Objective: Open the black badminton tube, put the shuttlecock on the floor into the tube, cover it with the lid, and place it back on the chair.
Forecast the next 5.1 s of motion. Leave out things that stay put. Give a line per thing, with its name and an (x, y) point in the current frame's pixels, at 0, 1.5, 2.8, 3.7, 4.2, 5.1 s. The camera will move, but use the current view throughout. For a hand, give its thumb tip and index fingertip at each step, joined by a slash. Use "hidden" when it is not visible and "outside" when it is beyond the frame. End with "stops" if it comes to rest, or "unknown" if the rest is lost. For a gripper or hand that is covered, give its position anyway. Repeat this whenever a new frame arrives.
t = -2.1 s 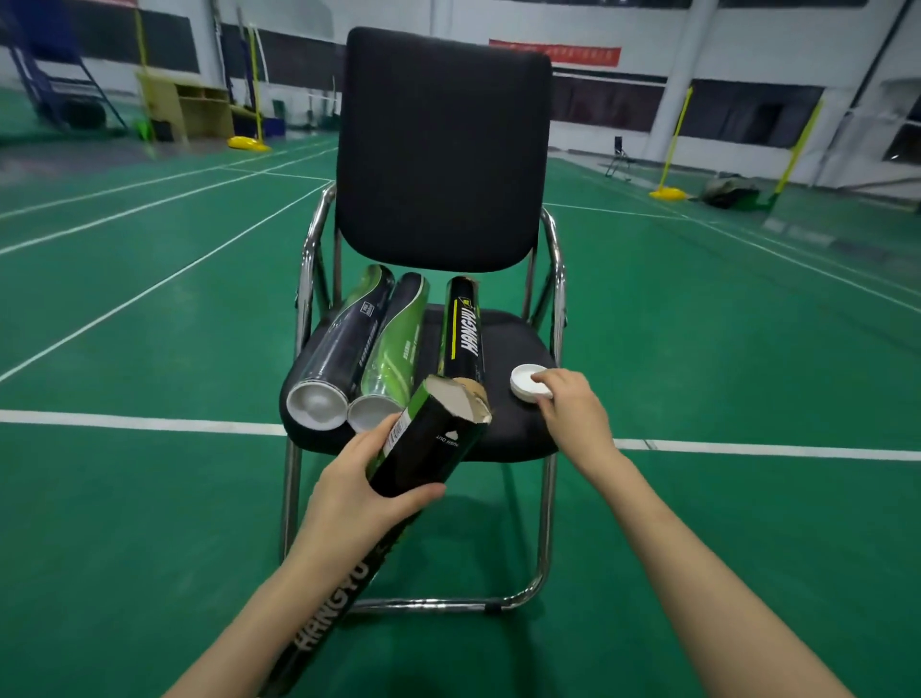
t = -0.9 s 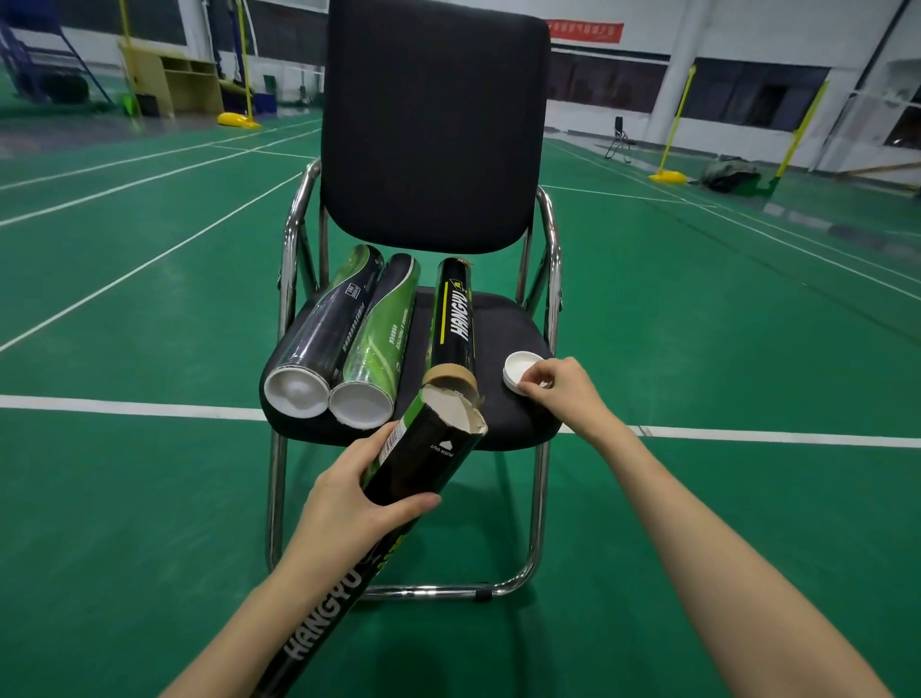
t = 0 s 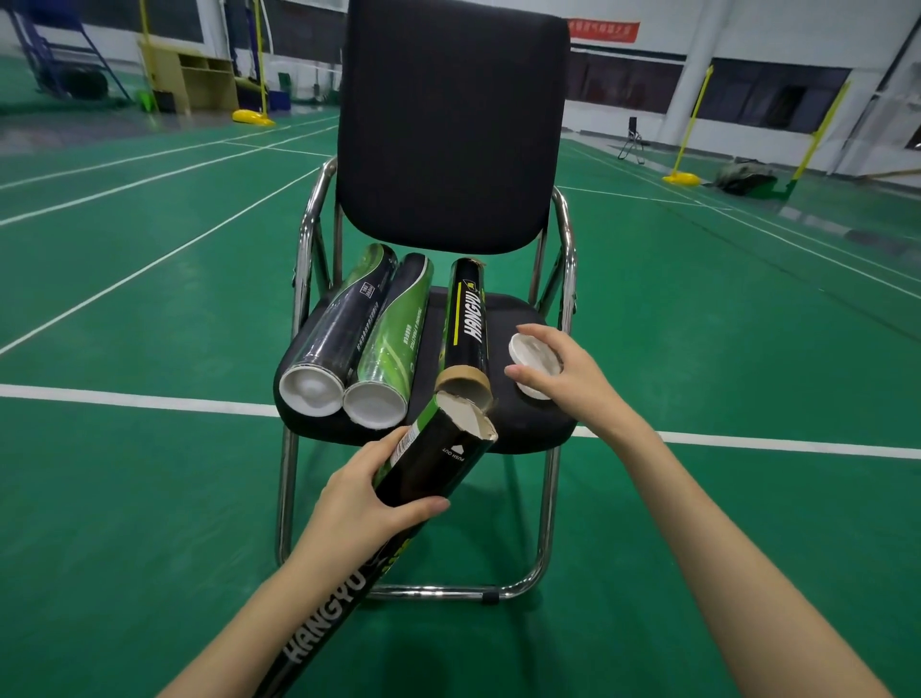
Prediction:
black shuttlecock tube: (371, 544) (345, 618) (347, 624) hidden (507, 198) (437, 299)
white tube lid: (534, 364) (456, 416) (484, 419) outside (629, 226) (444, 363)
left hand: (451, 507)/(418, 420) (449, 519)/(439, 445) (460, 522)/(456, 442) (595, 279)/(613, 63) (535, 303)/(532, 139) (430, 378)/(455, 314)
right hand: (505, 366)/(514, 327) (420, 452)/(413, 374) (444, 456)/(431, 377) (788, 201)/(704, 31) (595, 243)/(567, 207) (437, 378)/(453, 302)

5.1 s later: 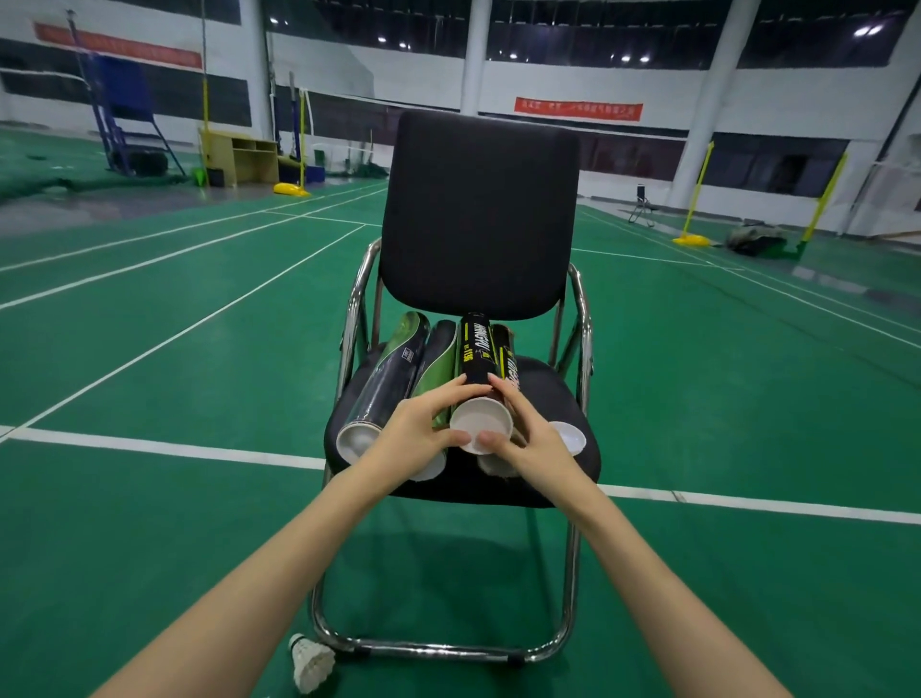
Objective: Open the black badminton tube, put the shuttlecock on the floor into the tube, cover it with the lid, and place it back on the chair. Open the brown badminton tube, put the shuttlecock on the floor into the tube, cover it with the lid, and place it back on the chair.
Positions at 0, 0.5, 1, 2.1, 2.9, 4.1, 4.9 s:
black shuttlecock tube: (479, 374) (478, 399) (479, 399) (486, 450) (486, 450) hidden hidden
brown-rimmed shuttlecock tube: (504, 360) (516, 394) (517, 393) (536, 353) (332, 595) outside outside
white tube lid: (481, 425) (472, 461) (472, 464) (475, 469) (475, 469) hidden hidden
left hand: (466, 437)/(489, 383) (455, 447)/(483, 421) (467, 446)/(493, 428) (572, 401)/(560, 298) (456, 656)/(469, 511) outside outside
right hand: (473, 437)/(487, 372) (537, 441)/(515, 407) (535, 427)/(531, 401) (600, 374)/(593, 352) (489, 605)/(475, 555) outside outside

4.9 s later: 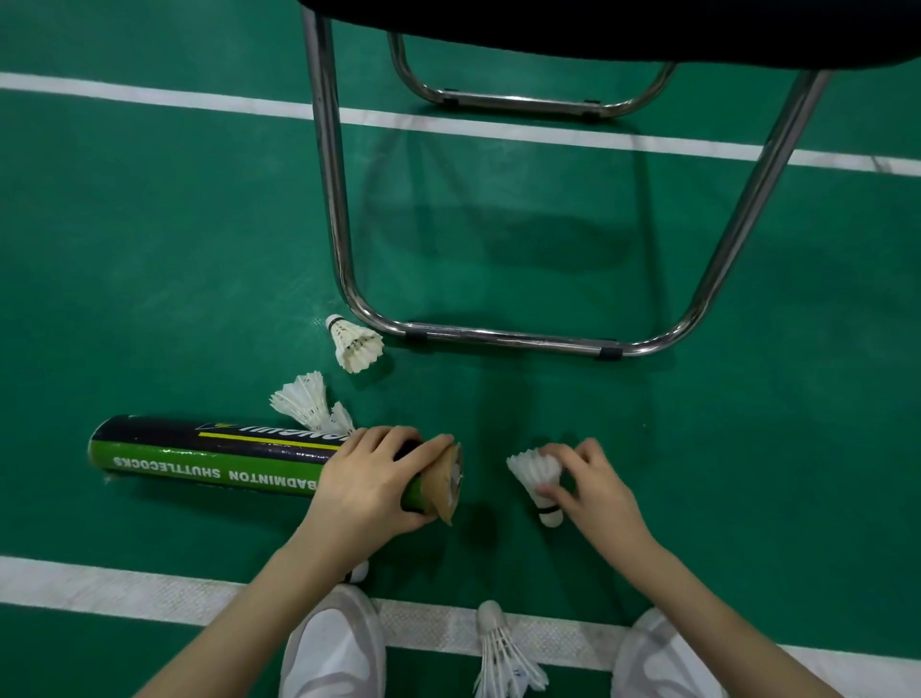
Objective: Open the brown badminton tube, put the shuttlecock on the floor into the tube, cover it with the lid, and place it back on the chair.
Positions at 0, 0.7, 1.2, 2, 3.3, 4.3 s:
brown-rimmed shuttlecock tube: (273, 461) (270, 490) (222, 482) (170, 479) (169, 490) (167, 502)
white shuttlecock: (374, 515) (374, 515) (374, 515) (374, 515) (374, 515) (424, 449)
left hand: (431, 524)/(441, 438) (445, 516)/(442, 427) (403, 463)/(374, 390) (357, 440)/(320, 374) (359, 445)/(325, 381) (358, 468)/(324, 403)
right hand: (537, 483)/(540, 452) (457, 475)/(451, 467) (451, 398)/(441, 390) (368, 334)/(360, 325) (331, 407)/(319, 413) (428, 449)/(416, 445)

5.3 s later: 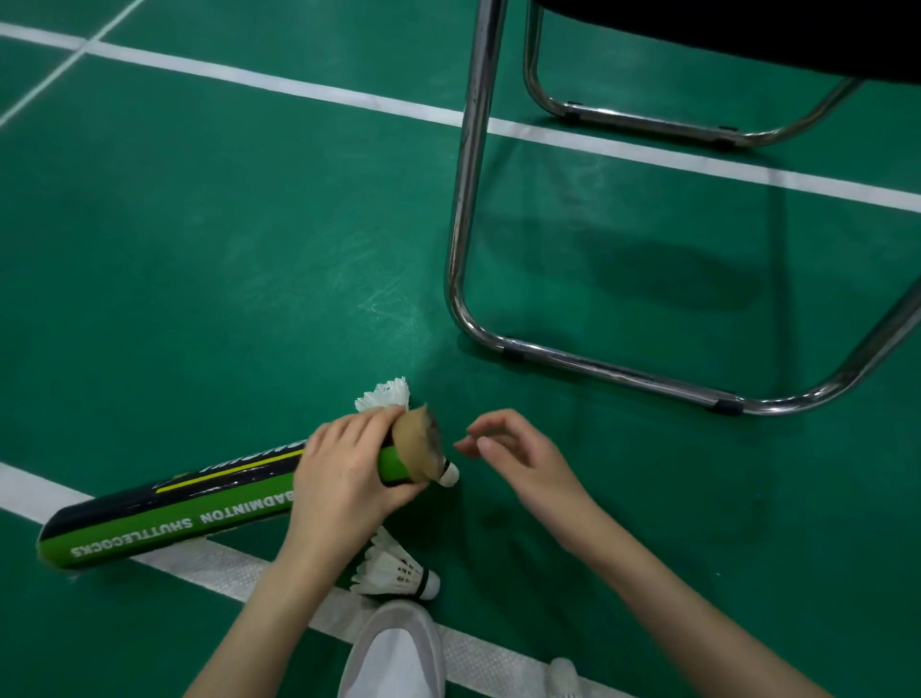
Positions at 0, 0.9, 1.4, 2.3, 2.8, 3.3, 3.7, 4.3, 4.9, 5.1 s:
brown-rimmed shuttlecock tube: (240, 495) (216, 506) (258, 501) (271, 503) (283, 502) (284, 500) (231, 493) (214, 502) (316, 489) (349, 480)
white shuttlecock: (445, 472) (474, 441) hidden hidden hidden hidden hidden hidden hidden hidden
white shuttlecock: (384, 396) (384, 396) (384, 396) (540, 440) (493, 451) hidden hidden hidden hidden hidden
white shuttlecock: (393, 570) (393, 570) (393, 570) (393, 570) (393, 570) (393, 570) (393, 570) (443, 535) (532, 439) (564, 440)
left hand: (428, 490)/(404, 417) (406, 503)/(382, 430) (444, 489)/(420, 424) (457, 508)/(434, 431) (469, 508)/(444, 428) (462, 502)/(444, 427) (410, 489)/(387, 409) (396, 503)/(378, 424) (495, 502)/(471, 414) (525, 496)/(503, 410)
right hand: (475, 444)/(467, 434) (490, 437)/(500, 450) (438, 481)/(424, 471) (553, 447)/(551, 435) (495, 478)/(483, 458) (452, 499)/(439, 495) (454, 494)/(434, 493) (450, 531)/(458, 518) (535, 451)/(526, 449) (539, 473)/(538, 452)

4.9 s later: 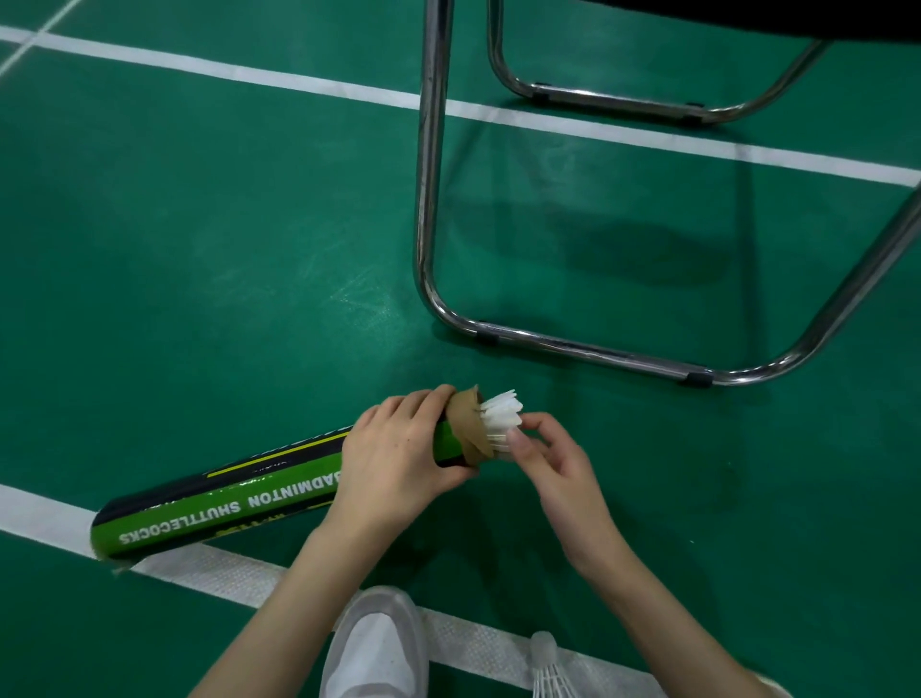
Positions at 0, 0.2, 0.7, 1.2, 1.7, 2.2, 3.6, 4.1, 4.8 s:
brown-rimmed shuttlecock tube: (288, 482) (321, 471) (373, 465) (368, 494) (367, 521) (368, 521) (417, 467) (432, 462) (676, 395)
white shuttlecock: (498, 419) (528, 418) hidden hidden hidden hidden hidden hidden hidden
white shuttlecock: (550, 666) (550, 666) (550, 666) (550, 666) (553, 694) (553, 647) (618, 422) hidden hidden
left hand: (470, 485)/(443, 399) (500, 478)/(475, 393) (522, 501)/(527, 413) (541, 565)/(539, 466) (541, 602)/(539, 497) (540, 602)/(540, 497) (588, 501)/(580, 405) (633, 495)/(601, 398) outside
right hand: (506, 432)/(497, 430) (509, 453)/(507, 433) (526, 491)/(517, 486) (553, 553)/(546, 530) outside (593, 673)/(581, 633) (600, 484)/(628, 470) (608, 469)/(605, 448) outside

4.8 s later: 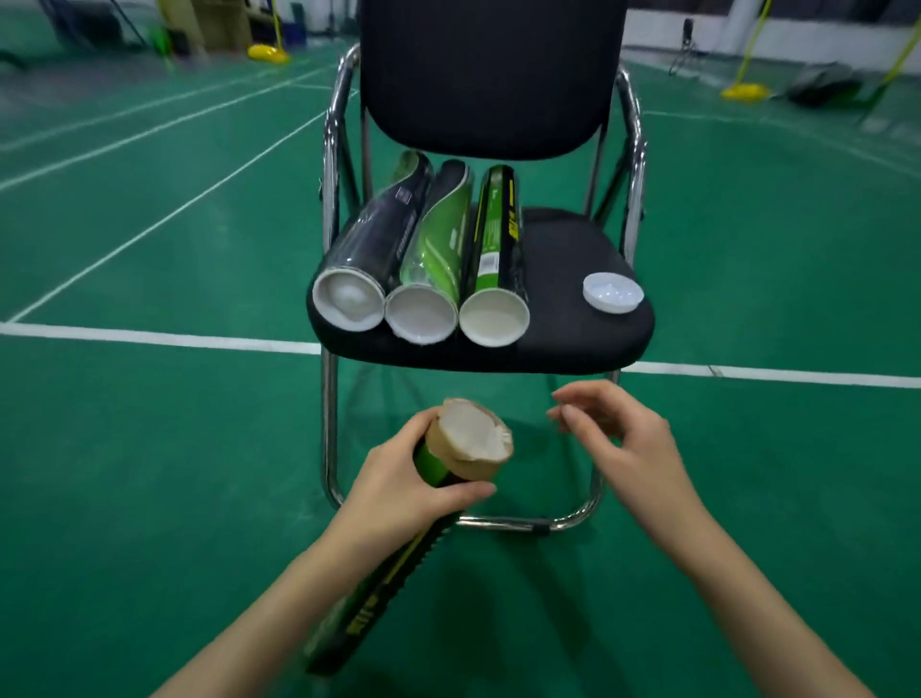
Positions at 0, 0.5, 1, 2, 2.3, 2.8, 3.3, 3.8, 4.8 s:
brown-rimmed shuttlecock tube: (403, 540) (488, 480) (486, 461) (471, 493) (455, 514) (419, 539) (392, 538) (384, 573) (572, 544)
translucent white tube lid: (612, 292) (618, 287) (615, 276) (598, 292) (599, 305) (577, 344) (544, 372) (543, 374) (816, 215)
left hand: (493, 490)/(466, 417) (586, 402)/(563, 335) (604, 385)/(569, 319) (598, 390)/(561, 312) (588, 396)/(562, 315) (577, 415)/(564, 338) (571, 449)/(554, 363) (568, 446)/(563, 384) (897, 373)/(789, 222)
right hand: (562, 414)/(552, 406) (614, 323)/(616, 307) (607, 301)/(601, 302) (555, 352)/(545, 270) (539, 371)/(534, 263) (531, 385)/(510, 294) (524, 409)/(514, 316) (523, 403)/(521, 307) (786, 236)/(710, 247)

